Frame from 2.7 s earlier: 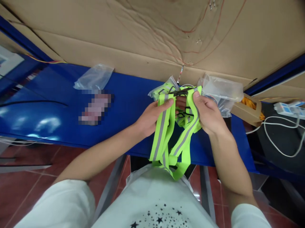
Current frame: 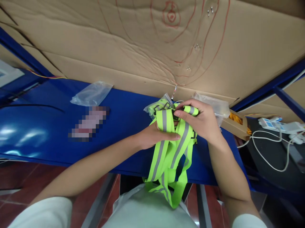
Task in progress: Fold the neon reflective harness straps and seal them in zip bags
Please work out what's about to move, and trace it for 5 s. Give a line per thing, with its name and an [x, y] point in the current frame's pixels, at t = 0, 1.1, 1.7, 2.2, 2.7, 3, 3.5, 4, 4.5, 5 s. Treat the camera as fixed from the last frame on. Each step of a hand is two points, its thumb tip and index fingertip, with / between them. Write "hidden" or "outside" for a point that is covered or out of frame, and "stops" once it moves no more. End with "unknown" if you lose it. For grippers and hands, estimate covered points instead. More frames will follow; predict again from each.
neon reflective strap harness: [172, 149] [164, 142] [162, 145] [163, 145] [171, 139] [174, 137] [177, 137] [170, 139] [166, 141] [165, 145]
left hand: [184, 140]/[185, 126] [176, 138]/[177, 126] [172, 137]/[172, 130] [171, 145]/[173, 144] [176, 153]/[183, 144] [179, 149]/[180, 140] [172, 159]/[182, 144] [177, 151]/[180, 143] [177, 146]/[177, 149] [174, 142]/[178, 143]
right hand: [174, 110]/[177, 110] [169, 113]/[170, 110] [159, 128]/[159, 116] [160, 125]/[173, 133] [173, 109]/[181, 120] [182, 102]/[187, 113] [180, 109]/[185, 119] [172, 113]/[179, 122] [165, 122]/[163, 121] [161, 135]/[160, 120]

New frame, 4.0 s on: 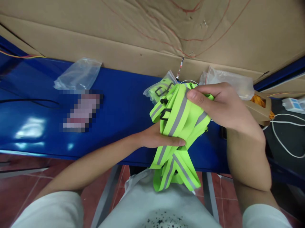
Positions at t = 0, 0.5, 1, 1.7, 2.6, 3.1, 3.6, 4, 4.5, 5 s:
neon reflective strap harness: [178, 132] [173, 134] [172, 140] [176, 132] [169, 133] [165, 130] [181, 118] [181, 128] [174, 112] [158, 94]
left hand: [188, 147]/[190, 134] [188, 140]/[187, 142] [184, 137]/[189, 137] [187, 155]/[191, 151] [184, 139]/[188, 140] [181, 135]/[182, 135] [182, 138]/[187, 114] [179, 131]/[179, 92] [165, 104]/[162, 93] [139, 77]/[136, 71]
right hand: [182, 97]/[190, 110] [172, 111]/[168, 108] [166, 126]/[164, 106] [180, 93]/[183, 98] [162, 128]/[161, 108] [162, 118]/[163, 103] [179, 93]/[177, 92] [170, 117]/[167, 99] [178, 112]/[182, 82] [184, 121]/[180, 122]

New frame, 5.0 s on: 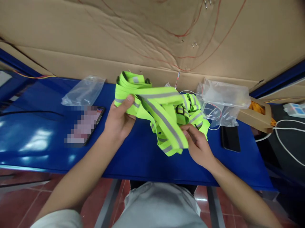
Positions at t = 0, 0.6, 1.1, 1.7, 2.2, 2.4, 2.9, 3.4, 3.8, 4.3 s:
neon reflective strap harness: [155, 109] [148, 106] [148, 105] [151, 111] [150, 120] [154, 123] [165, 128] [170, 136] [169, 131] [166, 123]
left hand: [136, 95]/[135, 89] [126, 90]/[130, 86] [125, 89]/[120, 82] [129, 103]/[129, 89] [148, 119]/[140, 100] [152, 118]/[149, 106] [162, 125]/[161, 107] [174, 149]/[176, 117] [165, 135]/[163, 110] [156, 127]/[151, 103]
right hand: [181, 134]/[178, 134] [177, 158]/[170, 134] [180, 137]/[181, 137] [189, 132]/[191, 122] [152, 135]/[159, 111] [156, 134]/[154, 132] [167, 147]/[164, 152] [164, 156]/[165, 154] [169, 160]/[164, 133] [190, 154]/[193, 132]

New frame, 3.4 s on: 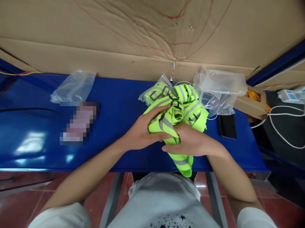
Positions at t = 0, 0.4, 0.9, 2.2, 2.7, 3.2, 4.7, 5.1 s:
neon reflective strap harness: [168, 127] [166, 121] [163, 113] [167, 122] [161, 115] [167, 124] [174, 127] [165, 126]
clear zip bag: [223, 83] [223, 83] [223, 83] [223, 83] [223, 83] [223, 83] [181, 100] [180, 98]
left hand: [172, 139]/[173, 107] [163, 125]/[159, 100] [153, 118]/[146, 94] [151, 117]/[169, 117] [158, 124]/[153, 105] [155, 125]/[162, 104] [176, 131]/[175, 117] [171, 123]/[167, 115]
right hand: [163, 147]/[164, 145] [168, 150]/[162, 124] [188, 142]/[191, 121] [181, 123]/[184, 111] [140, 171]/[165, 143] [164, 135]/[179, 110] [187, 121]/[187, 117] [173, 138]/[168, 139]

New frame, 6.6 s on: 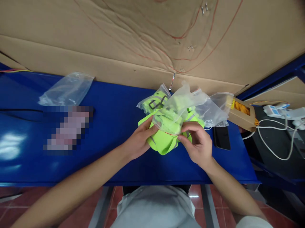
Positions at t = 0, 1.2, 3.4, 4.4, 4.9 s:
neon reflective strap harness: [165, 133] [170, 125] [173, 131] [178, 124] [173, 150]
clear zip bag: [177, 109] [184, 105] [196, 118] [178, 116] [173, 152]
left hand: [162, 124]/[164, 117] [161, 125]/[158, 116] [165, 141]/[167, 131] [166, 140]/[165, 143] [176, 189]/[186, 165]
right hand: [178, 135]/[181, 132] [175, 143]/[179, 140] unknown

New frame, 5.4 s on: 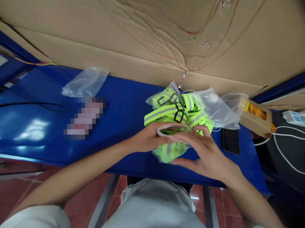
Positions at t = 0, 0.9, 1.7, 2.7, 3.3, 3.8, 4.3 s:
neon reflective strap harness: [171, 147] [166, 144] [168, 145] [168, 143] [169, 149] [169, 155] [170, 156]
clear zip bag: [172, 144] [168, 142] [169, 141] [170, 139] [171, 144] [170, 152] [170, 152]
left hand: [177, 143]/[186, 128] [166, 141]/[179, 118] [168, 128]/[170, 116] [165, 122]/[172, 123] [169, 127]/[178, 129] [170, 134]/[178, 134] [171, 133]/[174, 135]
right hand: [177, 164]/[173, 137] [187, 144]/[183, 137] [189, 133]/[189, 131] [189, 131]/[192, 134] [186, 136]/[188, 138] [184, 139]/[186, 141] [181, 139]/[182, 141]

